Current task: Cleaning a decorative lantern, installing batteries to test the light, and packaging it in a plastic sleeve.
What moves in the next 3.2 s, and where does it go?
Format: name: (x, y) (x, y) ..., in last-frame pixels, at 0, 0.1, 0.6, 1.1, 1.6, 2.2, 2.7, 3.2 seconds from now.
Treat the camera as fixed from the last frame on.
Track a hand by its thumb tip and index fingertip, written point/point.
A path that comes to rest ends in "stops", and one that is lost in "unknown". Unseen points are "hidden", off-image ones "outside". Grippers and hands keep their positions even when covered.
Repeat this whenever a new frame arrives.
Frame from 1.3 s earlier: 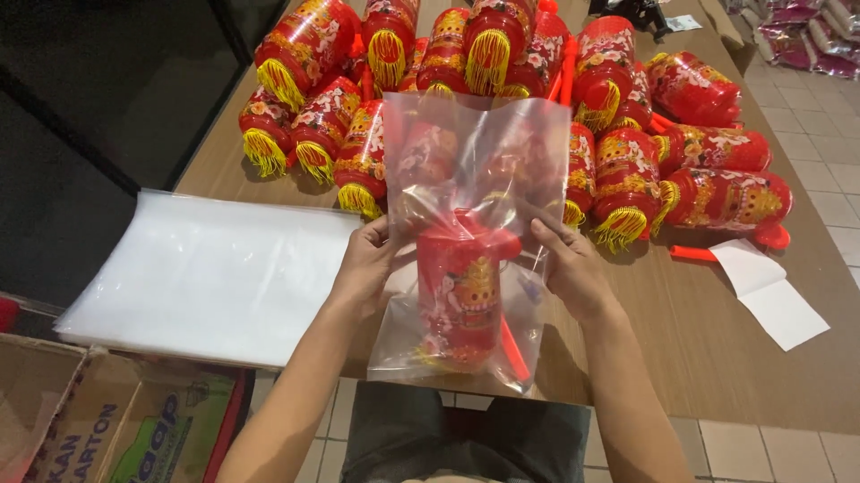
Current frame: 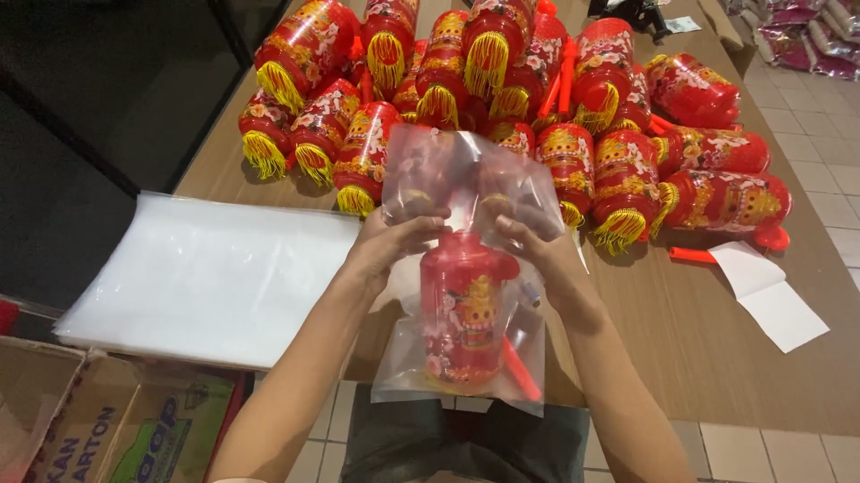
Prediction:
red lantern with handle in clear plastic sleeve: (465, 293) (465, 295) (467, 292) (467, 297) (467, 298) (470, 298) (476, 306) (495, 272)
left hand: (450, 222)/(436, 207) (452, 217)/(440, 205) (437, 220)/(444, 194) (419, 235)/(423, 216) (394, 239)/(397, 257) (426, 259)/(398, 200) (454, 286)/(417, 260) (447, 281)/(489, 146)
right hand: (486, 219)/(493, 198) (479, 217)/(491, 197) (506, 217)/(493, 197) (530, 242)/(526, 221) (558, 230)/(549, 261) (519, 269)/(540, 213) (516, 282)/(524, 263) (548, 285)/(541, 231)

